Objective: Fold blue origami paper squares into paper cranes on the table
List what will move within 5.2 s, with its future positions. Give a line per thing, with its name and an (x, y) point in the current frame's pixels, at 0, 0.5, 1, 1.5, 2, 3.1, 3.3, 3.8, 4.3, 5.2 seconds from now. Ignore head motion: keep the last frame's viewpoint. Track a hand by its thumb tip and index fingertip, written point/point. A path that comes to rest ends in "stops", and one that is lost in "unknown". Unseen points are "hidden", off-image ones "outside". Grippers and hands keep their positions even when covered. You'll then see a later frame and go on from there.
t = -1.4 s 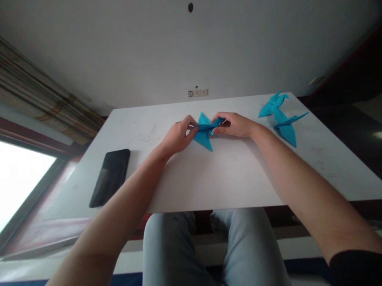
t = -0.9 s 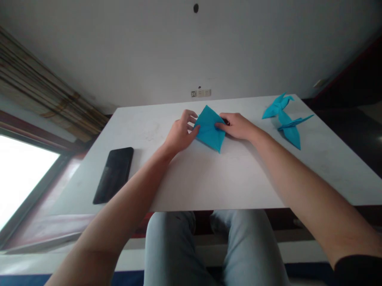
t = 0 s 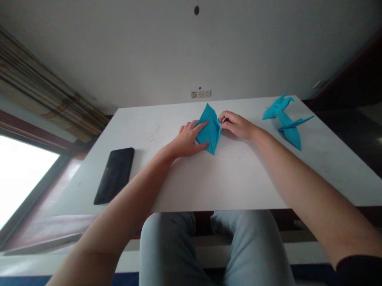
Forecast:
partly folded blue origami paper: (209, 130) (207, 130) (209, 135) (207, 140) (208, 138) (208, 135) (208, 130) (209, 131) (208, 135) (211, 138)
left hand: (206, 144)/(209, 121) (208, 145)/(205, 111) (206, 139)/(208, 127) (204, 139)/(210, 131) (211, 149)/(204, 127) (212, 149)/(209, 137) (206, 143)/(207, 137) (202, 137)/(203, 132) (204, 137)/(206, 131) (206, 138)/(210, 138)
right hand: (219, 126)/(221, 125) (213, 137)/(208, 126) (212, 144)/(206, 125) (212, 141)/(207, 129) (213, 143)/(211, 119) (210, 133)/(220, 136) (210, 132)/(219, 131) (213, 132)/(215, 123) (209, 133)/(211, 131) (211, 138)/(213, 135)

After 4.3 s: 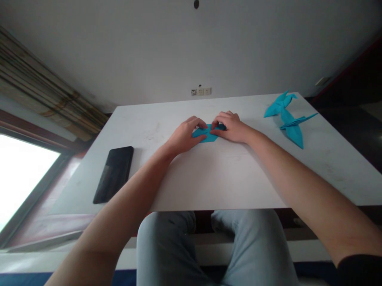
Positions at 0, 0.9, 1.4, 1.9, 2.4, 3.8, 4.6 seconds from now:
partly folded blue origami paper: (208, 133) (211, 137) (212, 137) (213, 137) (213, 137) (208, 125) (210, 132)
left hand: (204, 135)/(206, 129) (206, 137)/(210, 137) (206, 137)/(209, 133) (207, 138)/(209, 135) (206, 139)/(205, 126) (195, 131)/(203, 127) (207, 138)/(207, 136)
right hand: (209, 132)/(211, 129) (211, 137)/(213, 134) (209, 134)/(213, 131) (211, 132)/(217, 132) (212, 134)/(216, 132) (213, 126)/(210, 126) (214, 140)/(214, 137)

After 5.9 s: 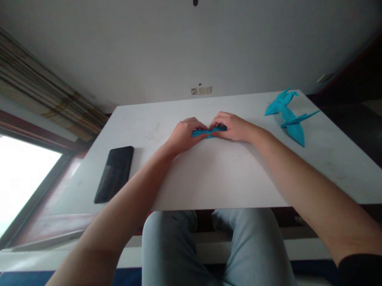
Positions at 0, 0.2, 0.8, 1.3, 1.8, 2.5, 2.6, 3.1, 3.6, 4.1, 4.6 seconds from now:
left hand: (206, 134)/(207, 131) (205, 134)/(206, 132) (203, 135)/(206, 133) (207, 139)/(207, 134) (206, 139)/(201, 134) (198, 136)/(205, 133) (198, 136)/(205, 133) (207, 138)/(208, 133) (208, 137)/(208, 134) (204, 132)/(206, 127) (202, 133)/(204, 131)

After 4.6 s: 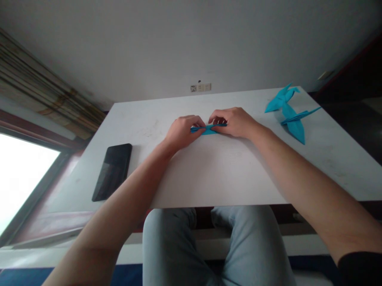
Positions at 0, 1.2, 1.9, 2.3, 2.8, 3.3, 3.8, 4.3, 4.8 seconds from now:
partly folded blue origami paper: (208, 129) (210, 128) (209, 134) (210, 137) (209, 135) (206, 115) (210, 111) (209, 114) (212, 119)
left hand: (201, 130)/(203, 129) (204, 132)/(206, 131) (209, 134)/(206, 132) (208, 140)/(203, 134) (208, 136)/(202, 134) (208, 113)/(195, 116) (207, 115)/(204, 107) (203, 110)/(207, 106) (207, 115)/(210, 110)
right hand: (211, 130)/(211, 126) (207, 135)/(206, 128) (207, 134)/(206, 126) (211, 141)/(209, 129) (210, 140)/(209, 125) (207, 115)/(209, 118) (211, 110)/(215, 91) (212, 120)/(207, 105) (211, 114)/(209, 109)

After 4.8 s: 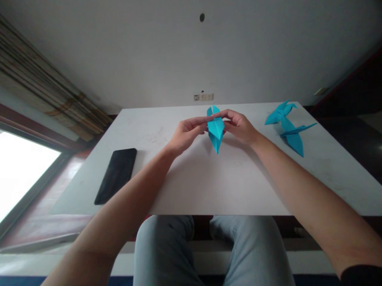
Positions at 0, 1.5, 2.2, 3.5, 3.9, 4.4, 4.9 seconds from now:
partly folded blue origami paper: (215, 129) (211, 122) (212, 124) (211, 112) (210, 114) (210, 112) (206, 117)
left hand: (211, 125)/(213, 120) (213, 125)/(204, 120) (212, 126)/(205, 131) (212, 128)/(206, 125) (213, 127)/(208, 124) (211, 122)/(202, 116) (214, 126)/(205, 123)
right hand: (215, 125)/(213, 119) (211, 123)/(214, 126) (216, 118)/(221, 124) (211, 127)/(216, 121) (211, 124)/(214, 127) (211, 124)/(218, 117) (213, 123)/(213, 124)

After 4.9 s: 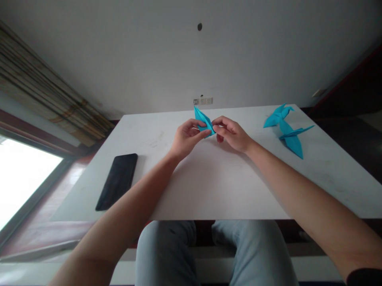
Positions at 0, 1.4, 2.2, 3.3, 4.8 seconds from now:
left hand: (212, 131)/(204, 128) (210, 129)/(199, 125) (210, 131)/(199, 117) (210, 130)/(204, 128) (209, 128)/(203, 126)
right hand: (211, 128)/(212, 129) (208, 131)/(218, 127) (210, 129)/(216, 116) (214, 126)/(211, 126) (209, 130)/(214, 119)

